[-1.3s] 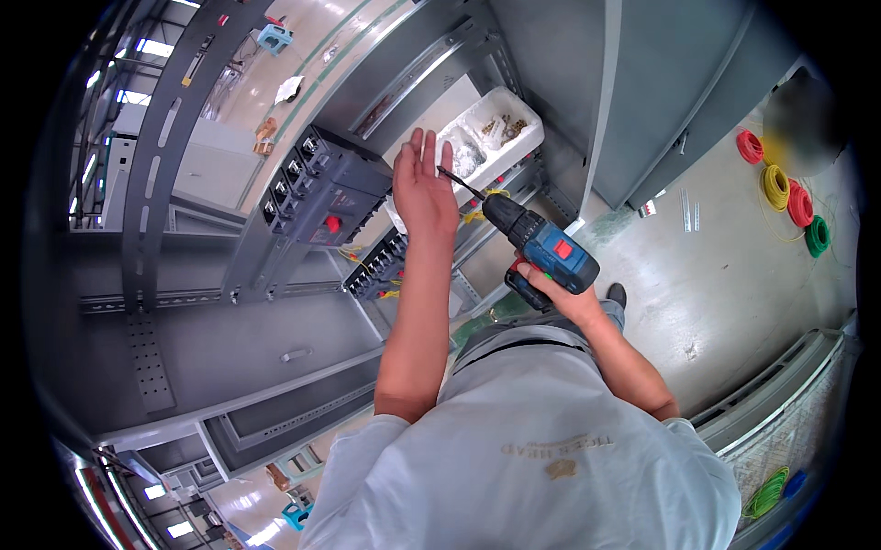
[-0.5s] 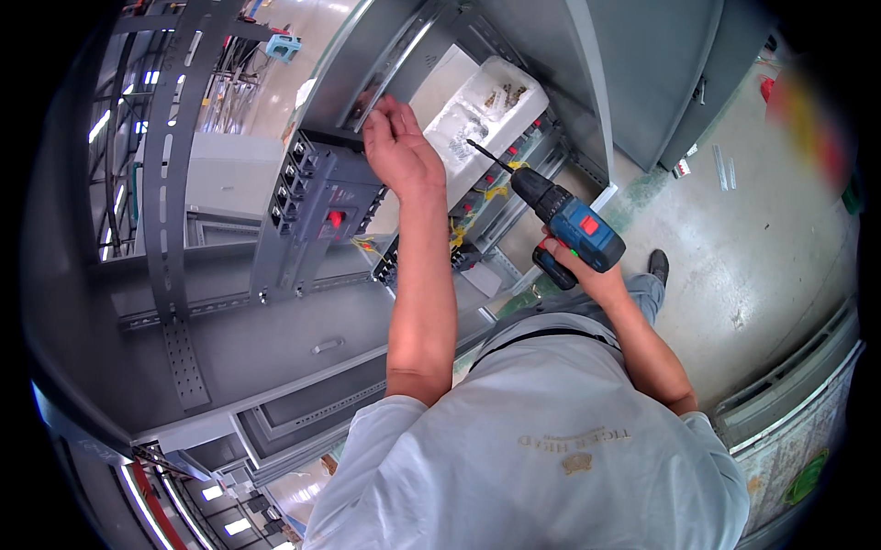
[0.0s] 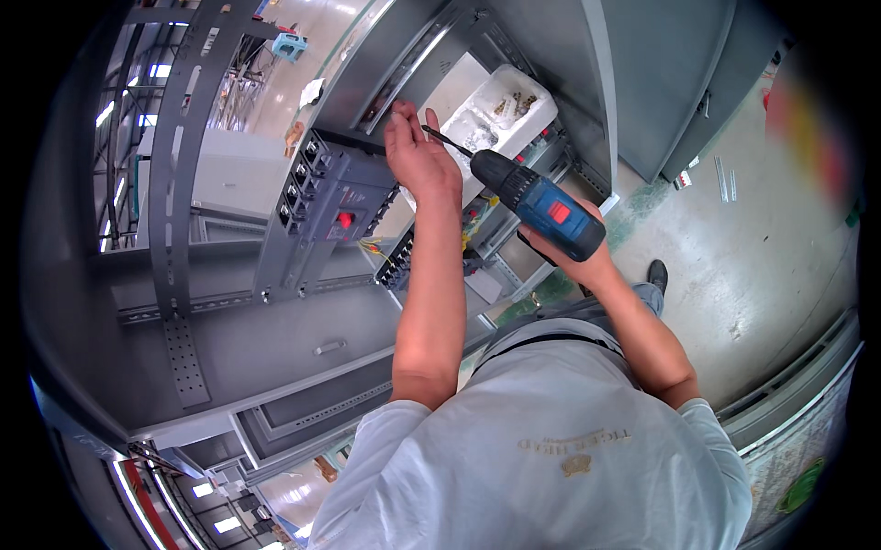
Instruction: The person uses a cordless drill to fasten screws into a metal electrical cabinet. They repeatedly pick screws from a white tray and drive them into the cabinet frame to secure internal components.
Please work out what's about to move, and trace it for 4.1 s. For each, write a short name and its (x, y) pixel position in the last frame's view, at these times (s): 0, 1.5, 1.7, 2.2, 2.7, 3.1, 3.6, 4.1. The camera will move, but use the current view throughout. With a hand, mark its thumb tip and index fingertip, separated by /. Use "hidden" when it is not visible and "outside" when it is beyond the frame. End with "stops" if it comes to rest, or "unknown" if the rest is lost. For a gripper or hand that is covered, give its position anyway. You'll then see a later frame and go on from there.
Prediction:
blue and black cordless drill: (540, 206) (491, 183) (482, 185) (481, 184) (477, 186) (470, 191) (470, 188) (453, 192)
small silver screw: (423, 126) (381, 116) (377, 114) (371, 113) (369, 112) (369, 113) (369, 112) (363, 117)
left hand: (393, 118)/(399, 110) (380, 121)/(386, 111) (378, 120)/(384, 110) (378, 119)/(382, 108) (378, 121)/(382, 110) (379, 120)/(384, 110) (381, 120)/(388, 105) (389, 120)/(423, 113)
right hand: (528, 233)/(531, 198) (485, 206)/(484, 165) (487, 199)/(479, 158) (484, 200)/(474, 156) (484, 200)/(470, 154) (482, 199)/(464, 154) (481, 196)/(463, 152) (469, 201)/(451, 155)

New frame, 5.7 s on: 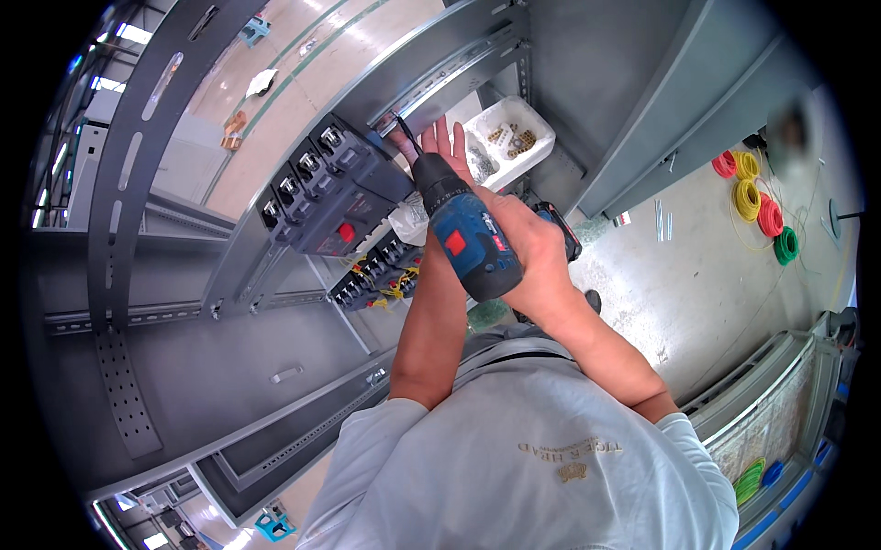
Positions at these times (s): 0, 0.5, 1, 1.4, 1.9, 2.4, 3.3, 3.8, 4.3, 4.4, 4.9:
blue and black cordless drill: (467, 227) (459, 233) (481, 222) (483, 222) (486, 224) (486, 226) (497, 220) (513, 208) (588, 238) (599, 245) (639, 266)
left hand: (392, 139)/(415, 117) (404, 139)/(400, 122) (388, 138)/(411, 118) (387, 139)/(412, 119) (391, 137)/(413, 119) (384, 142)/(406, 110) (388, 128)/(407, 104) (397, 131)/(438, 118) (443, 157)/(465, 155) (455, 169)/(475, 169) (508, 274)/(502, 283)
right hand: (478, 241)/(476, 191) (469, 247)/(472, 198) (487, 237)/(485, 190) (494, 234)/(487, 189) (505, 232)/(490, 183) (498, 236)/(496, 201) (507, 230)/(505, 209) (514, 224)/(513, 204) (572, 262)/(575, 243) (583, 269)/(587, 251) (628, 292)/(631, 279)

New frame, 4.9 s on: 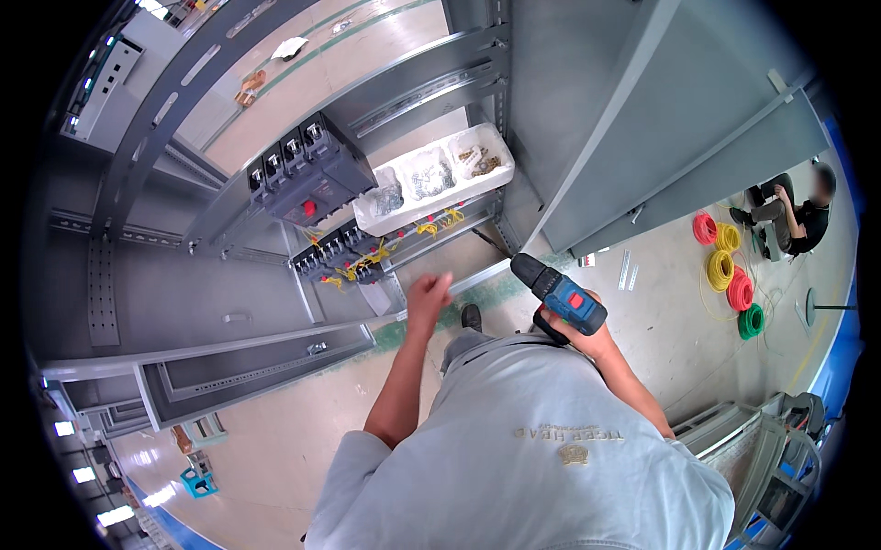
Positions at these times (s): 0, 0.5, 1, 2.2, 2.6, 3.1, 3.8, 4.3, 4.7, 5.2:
blue and black cordless drill: (562, 296) (561, 294) (563, 295) (555, 294) (550, 303) (549, 310) (568, 299) stops
small silver screw: hidden hidden hidden (412, 221) (439, 239) (442, 248) hidden hidden hidden hidden
left hand: (449, 280)/(444, 287) (411, 239)/(405, 237) (395, 197)/(389, 189) (410, 227)/(414, 226) (427, 243)/(435, 235) (434, 250)/(441, 244) (425, 226)/(427, 224) (398, 193)/(396, 187) (396, 187)/(394, 183) (393, 190)/(387, 186)
right hand: (546, 316)/(552, 306) (548, 316)/(552, 307) (545, 315)/(551, 304) (538, 316)/(544, 306) (536, 325)/(539, 313) (538, 334)/(541, 321) (545, 321)/(549, 309) stops

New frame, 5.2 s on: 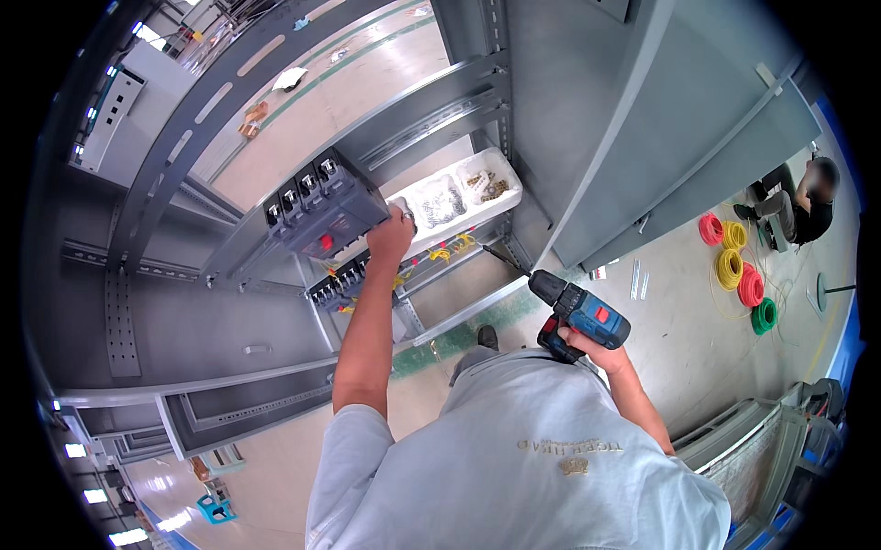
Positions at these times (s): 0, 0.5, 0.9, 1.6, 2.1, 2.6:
blue and black cordless drill: (582, 311) (577, 309) (572, 304) (569, 305) (541, 300) (468, 251)
small silver screw: hidden (411, 223) (454, 232) (459, 235) (432, 217) (392, 165)
left hand: (403, 219)/(396, 216) (410, 228)/(408, 223) (443, 235)/(452, 227) (453, 240)/(461, 232) (418, 218)/(440, 214) (397, 179)/(415, 164)
right hand: (563, 335)/(565, 325) (559, 333)/(561, 322) (553, 328)/(557, 317) (552, 328)/(557, 316) (528, 313)/(532, 299) (471, 261)/(468, 234)

